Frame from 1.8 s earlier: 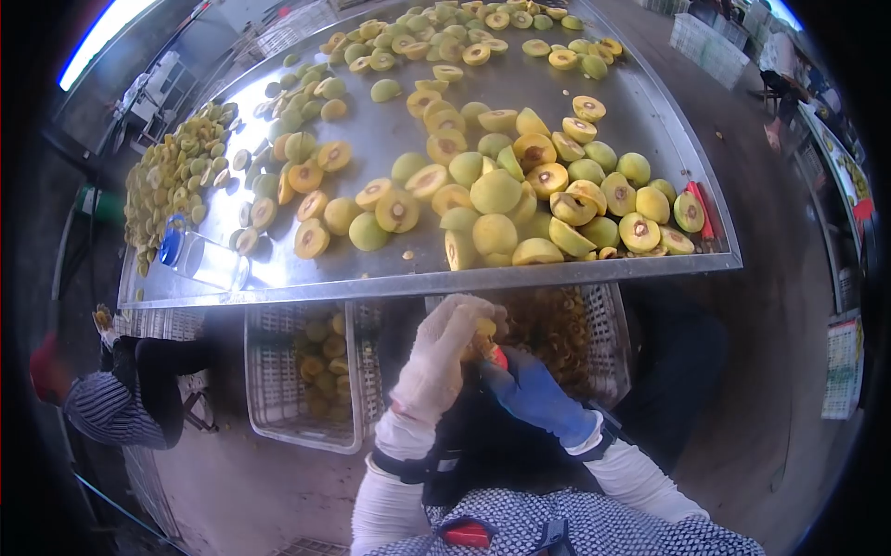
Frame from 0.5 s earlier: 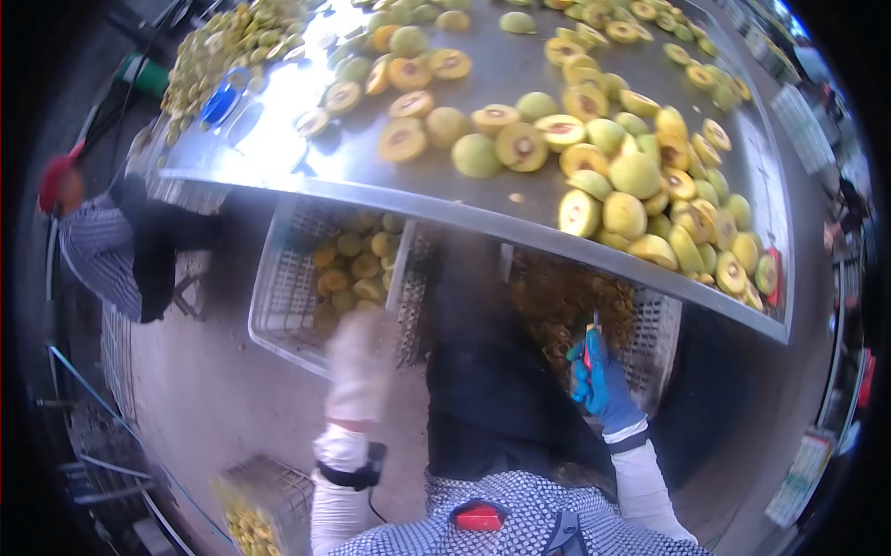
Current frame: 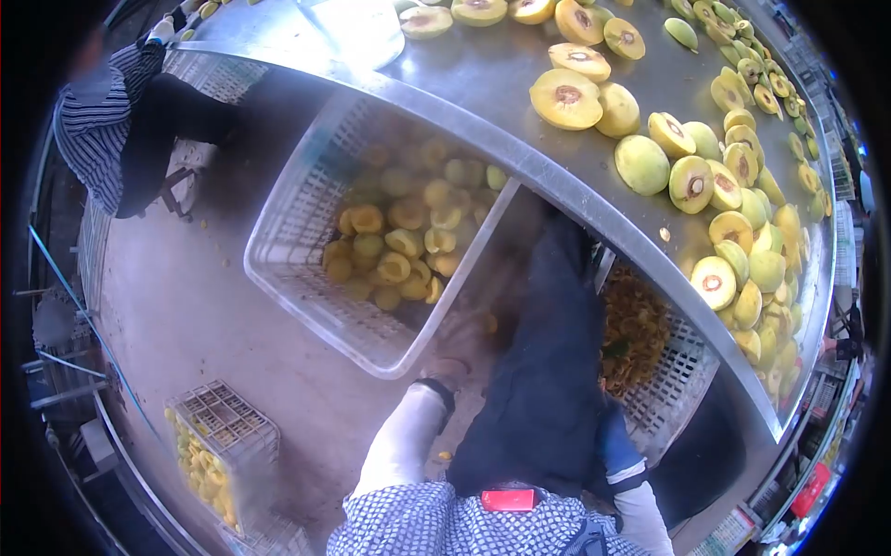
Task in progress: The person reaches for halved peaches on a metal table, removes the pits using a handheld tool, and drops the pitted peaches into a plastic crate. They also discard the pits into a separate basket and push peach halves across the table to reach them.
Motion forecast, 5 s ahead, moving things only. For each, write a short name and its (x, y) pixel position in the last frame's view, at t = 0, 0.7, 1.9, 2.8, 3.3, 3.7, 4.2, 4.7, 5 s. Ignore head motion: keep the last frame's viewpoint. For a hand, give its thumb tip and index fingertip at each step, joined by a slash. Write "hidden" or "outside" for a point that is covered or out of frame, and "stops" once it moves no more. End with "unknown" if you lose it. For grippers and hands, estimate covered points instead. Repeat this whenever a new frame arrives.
red-handled pitting knife: (631, 392) (606, 390) (591, 383) (661, 418) (661, 417) (656, 415) (644, 418) (638, 411) (641, 406)
yellow peach half: (565, 99) (565, 99) (565, 99) (653, 390) (658, 382) (651, 380) (658, 402) (652, 389) (653, 383)
left hand: (485, 327)/(481, 309) (421, 314)/(395, 295) (498, 234)/(485, 183) (681, 389)/(678, 356) (676, 382)/(677, 358) (671, 371)/(668, 349) (695, 390)/(691, 380) (679, 379)/(681, 370) (680, 375)/(676, 366)
right hand: (599, 390)/(583, 398) (595, 390)/(584, 391) (585, 385)/(577, 387) (655, 437)/(638, 431) (655, 427)/(632, 430) (657, 424)/(626, 424) (640, 431)/(620, 425) (637, 418)/(612, 410) (640, 414)/(616, 402)

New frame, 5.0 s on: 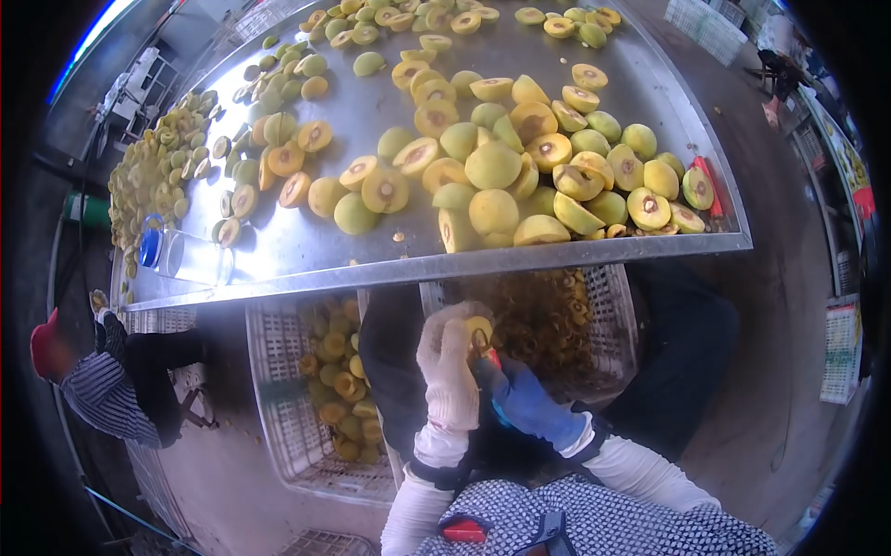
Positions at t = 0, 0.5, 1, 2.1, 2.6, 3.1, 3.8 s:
red-handled pitting knife: (491, 357) (488, 371) (493, 401) (531, 354) (529, 344) (527, 338) (522, 349)
yellow peach half: (477, 335) (494, 338) (505, 353) (340, 348) hidden hidden hidden
yellow peach half: (454, 231) (454, 231) (454, 231) (454, 231) (456, 225) (485, 323) (519, 326)
left hand: (455, 320)/(471, 312) (483, 320)/(490, 312) (504, 325)/(511, 321) (362, 340)/(342, 326) (476, 236)/(438, 213) (469, 309)/(478, 285) (509, 302)/(524, 310)
right hand: (481, 366)/(471, 369) (489, 369)/(482, 400) (495, 374)/(489, 418) (537, 348)/(528, 391) (526, 350)/(514, 370) (531, 343)/(518, 375) (515, 361)/(506, 368)

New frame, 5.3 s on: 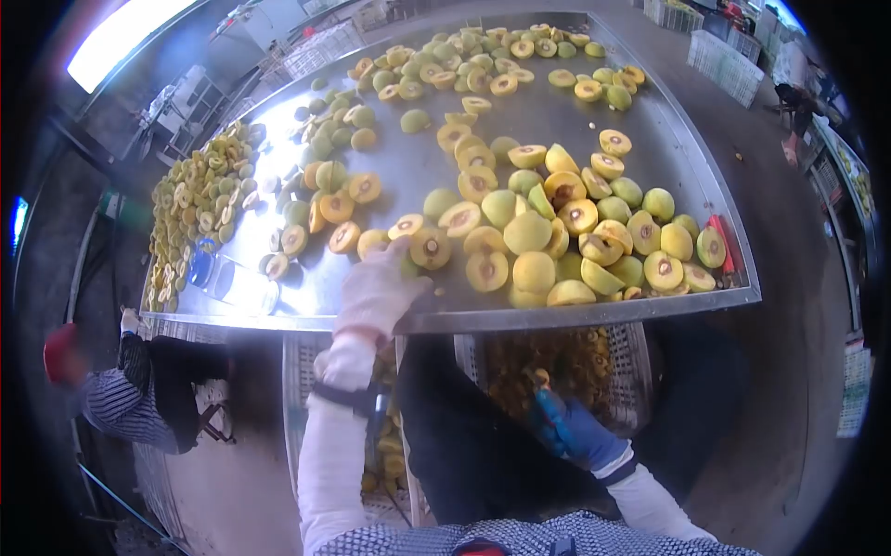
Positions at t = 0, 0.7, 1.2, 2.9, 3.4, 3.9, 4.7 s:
red-handled pitting knife: (540, 388) (527, 372) (539, 375) (542, 411) (531, 432) (570, 435) (551, 374)
green-skinned peach half: (401, 259) (497, 350) (515, 355) (534, 369) (548, 405) (529, 387) hidden
left hand: (415, 269)/(394, 240) (458, 338)/(492, 316) (489, 334)/(520, 327) (541, 362)/(547, 353) (571, 380)/(578, 379) (481, 360)/(539, 365) (466, 300)/(456, 273)
right hand: (542, 396)/(542, 424) (531, 374)/(519, 418) (533, 385)/(530, 385) (541, 424)/(518, 427) (541, 425)/(528, 454) (570, 419)/(571, 438) (551, 380)/(534, 399)

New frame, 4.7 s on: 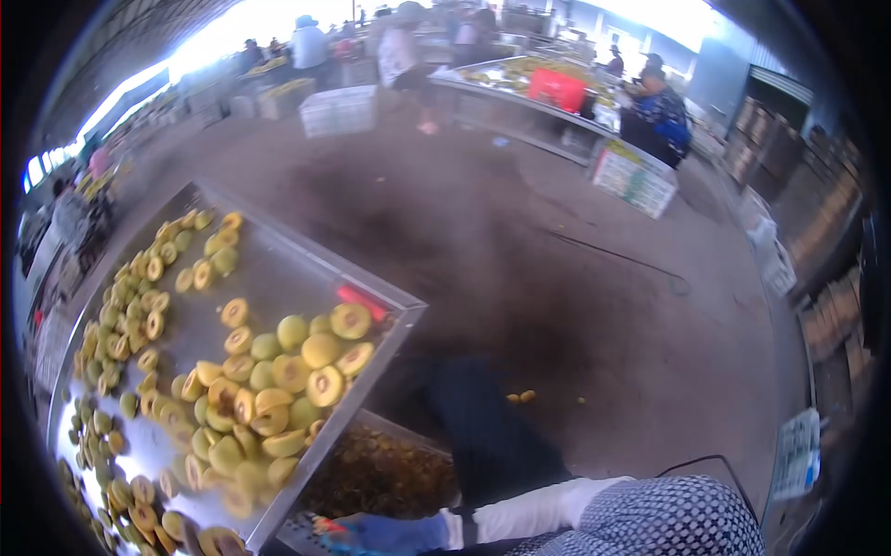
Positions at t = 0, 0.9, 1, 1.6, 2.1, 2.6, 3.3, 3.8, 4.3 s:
red-handled pitting knife: (329, 525) (353, 524) (352, 523) (367, 531) (375, 547) (389, 547) (354, 528) (323, 504) (343, 512)
yellow-green peach half: hidden (320, 529) (318, 528) (344, 522) (347, 528) (352, 532) hidden hidden hidden
yellow peach half: (239, 498) (239, 498) (239, 498) (239, 498) (239, 498) (239, 498) (239, 498) (284, 529) (339, 536)
left hand: (230, 535)/(211, 523) (298, 535)/(299, 521) (299, 533)/(300, 515) (318, 519)/(332, 504) (334, 517)/(348, 513) (327, 520)/(355, 515) (231, 525)/(217, 520) (276, 534)/(267, 525) (310, 544)/(313, 520)
right hand: (332, 529)/(340, 547) (355, 538)/(359, 540) (353, 535)/(357, 536) (363, 537)/(384, 554) (366, 544)/outside outside (353, 528)/(379, 552) (324, 517)/(340, 534) (350, 522)/(361, 536)

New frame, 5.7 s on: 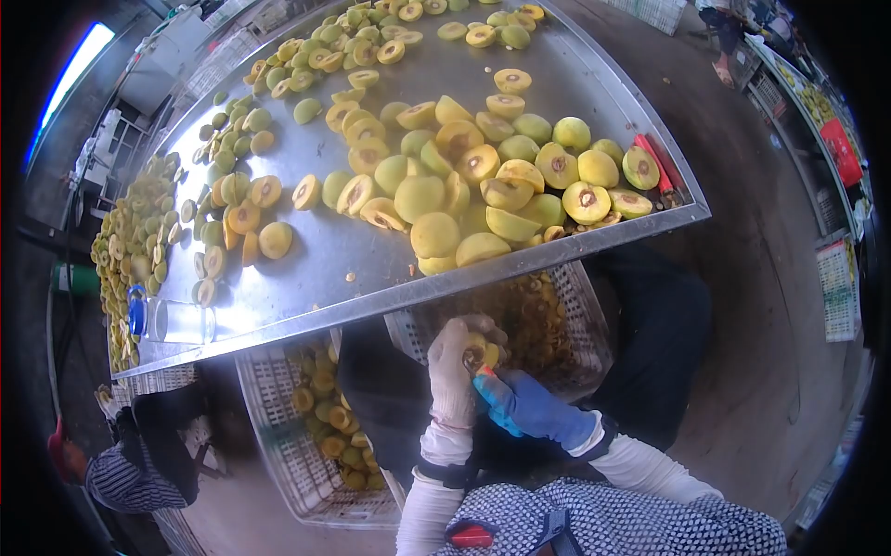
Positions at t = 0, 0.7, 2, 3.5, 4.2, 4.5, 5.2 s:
red-handled pitting knife: (483, 371) (497, 367) (505, 356) (459, 348) (477, 361) (478, 391) (479, 359)
yellow peach half: (383, 214) (383, 214) (383, 214) (438, 323) (466, 333) (468, 347) hidden
left hand: (454, 324)/(486, 324) (481, 324)/(502, 335) (329, 339)/(313, 316) (405, 307)/(420, 289) (452, 307)/(472, 304) (433, 321)/(486, 337) (289, 244)/(273, 217)
right hand: (482, 377)/(476, 399) (494, 371)/(487, 401) (508, 347)/(502, 389) (446, 364)/(446, 354) (471, 374)/(472, 406) (498, 367)/(488, 396) (478, 362)/(483, 397)

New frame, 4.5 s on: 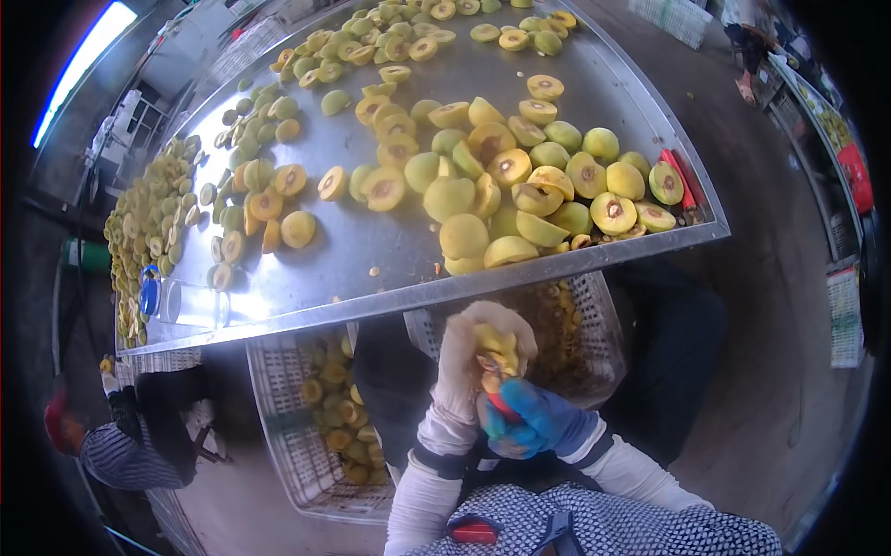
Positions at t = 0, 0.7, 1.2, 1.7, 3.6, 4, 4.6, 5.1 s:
red-handled pitting knife: (497, 393) (499, 361) (460, 346) (488, 335) (488, 390) (521, 380) (490, 358) (438, 329)
yellow peach half: (298, 229) (300, 224) (403, 323) (458, 321) (500, 354) (380, 377) hidden hidden
orange-yellow peach half: (271, 238) (271, 238) (271, 238) (271, 238) (271, 238) (271, 238) (277, 234) (409, 310)
left hand: (462, 321)/(513, 339) (313, 234)/(298, 205) (349, 315)/(381, 280) (431, 317)/(442, 283) (464, 341)/(513, 335) (328, 367)/(387, 347) (287, 234)/(274, 228) (371, 303)/(396, 274)
right hand: (518, 370)/(507, 398) (498, 364)/(500, 399) (460, 362)/(458, 380) (478, 350)/(471, 366) (486, 407)/(472, 392) (546, 381)/(534, 424) (489, 365)/(489, 396) (427, 345)/(432, 350)

